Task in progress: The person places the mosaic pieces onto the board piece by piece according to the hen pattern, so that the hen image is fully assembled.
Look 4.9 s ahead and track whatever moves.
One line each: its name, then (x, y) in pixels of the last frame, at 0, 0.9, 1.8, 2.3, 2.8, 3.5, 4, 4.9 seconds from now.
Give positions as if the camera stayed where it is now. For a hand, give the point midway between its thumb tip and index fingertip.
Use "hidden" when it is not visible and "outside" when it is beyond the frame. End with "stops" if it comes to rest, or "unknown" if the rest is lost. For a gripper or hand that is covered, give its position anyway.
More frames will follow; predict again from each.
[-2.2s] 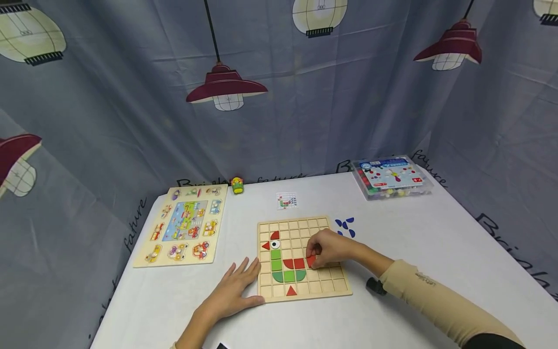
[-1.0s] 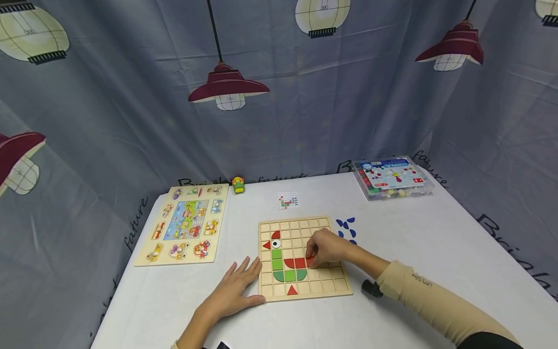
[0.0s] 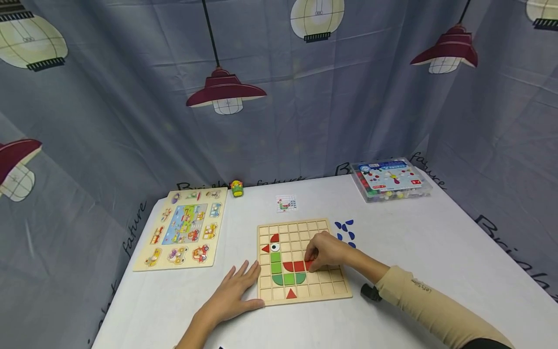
blue semicircle mosaic piece: hidden hidden (346, 248) (346, 249) (345, 248) (342, 248) (320, 247) (308, 256)
right hand: (313, 268) (332, 252) (351, 251) (349, 254) (351, 252) (348, 251) (327, 251) (315, 260)

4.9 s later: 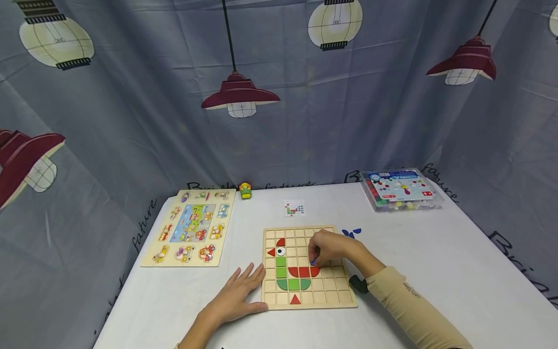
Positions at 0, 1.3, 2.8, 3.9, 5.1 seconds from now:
right hand: (321, 267) (318, 267) (365, 268) (369, 264) (362, 265)

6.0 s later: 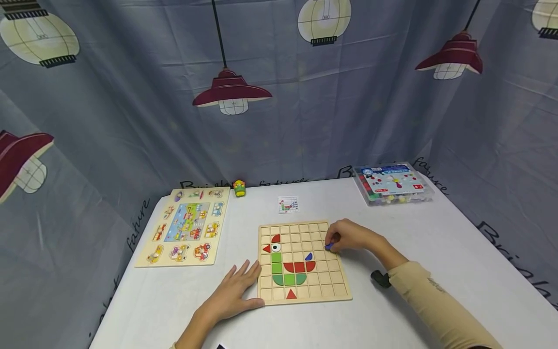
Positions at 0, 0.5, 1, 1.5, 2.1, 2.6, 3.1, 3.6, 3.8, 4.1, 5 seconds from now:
blue semicircle mosaic piece: (330, 246) (319, 245) stops
right hand: (335, 249) (326, 248) (324, 249) (323, 250) (322, 250) (326, 246) (340, 246) (354, 247) (359, 247) (364, 246) (364, 248)

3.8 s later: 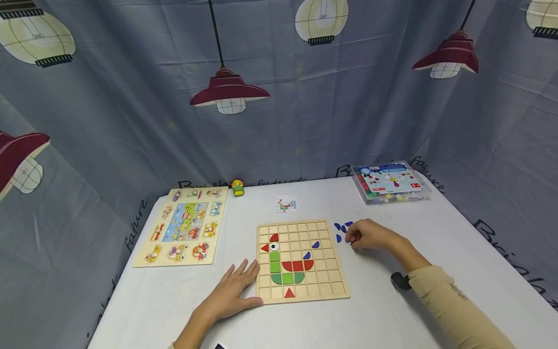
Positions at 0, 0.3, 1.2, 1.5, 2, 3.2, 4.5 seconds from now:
blue semicircle mosaic piece: (353, 244) (355, 244) (354, 243) (354, 243) (352, 245) (320, 255) (317, 254)
right hand: (357, 246) (362, 245) (361, 246) (362, 246) (359, 248) (327, 257) (324, 257)

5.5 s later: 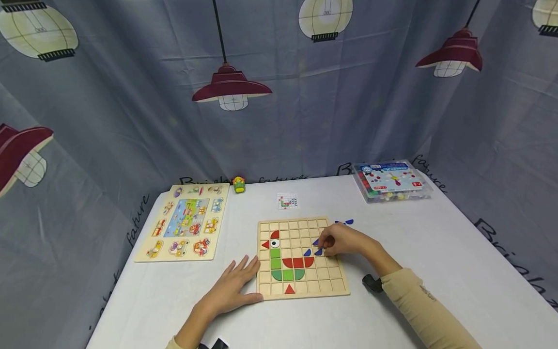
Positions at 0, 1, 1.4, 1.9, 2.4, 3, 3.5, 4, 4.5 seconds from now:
blue semicircle mosaic piece: (349, 222) (349, 222) (350, 222) (350, 221) (350, 221) (351, 222) (347, 228) (339, 240) (328, 256)
right hand: (329, 253) (350, 237) (358, 227) (356, 225) (357, 225) (357, 226) (355, 232) (346, 245) (335, 261)

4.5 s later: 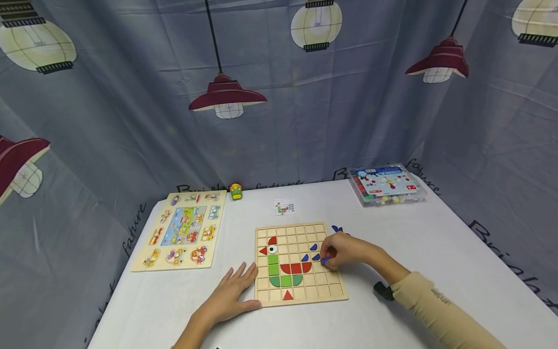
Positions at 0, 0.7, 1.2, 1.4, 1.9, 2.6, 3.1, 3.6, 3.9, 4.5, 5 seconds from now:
blue semicircle mosaic piece: (325, 260) (319, 268) stops
right hand: (332, 264) (324, 272) (323, 272) (323, 273) (322, 273) (322, 272) (339, 253) (344, 246) stops

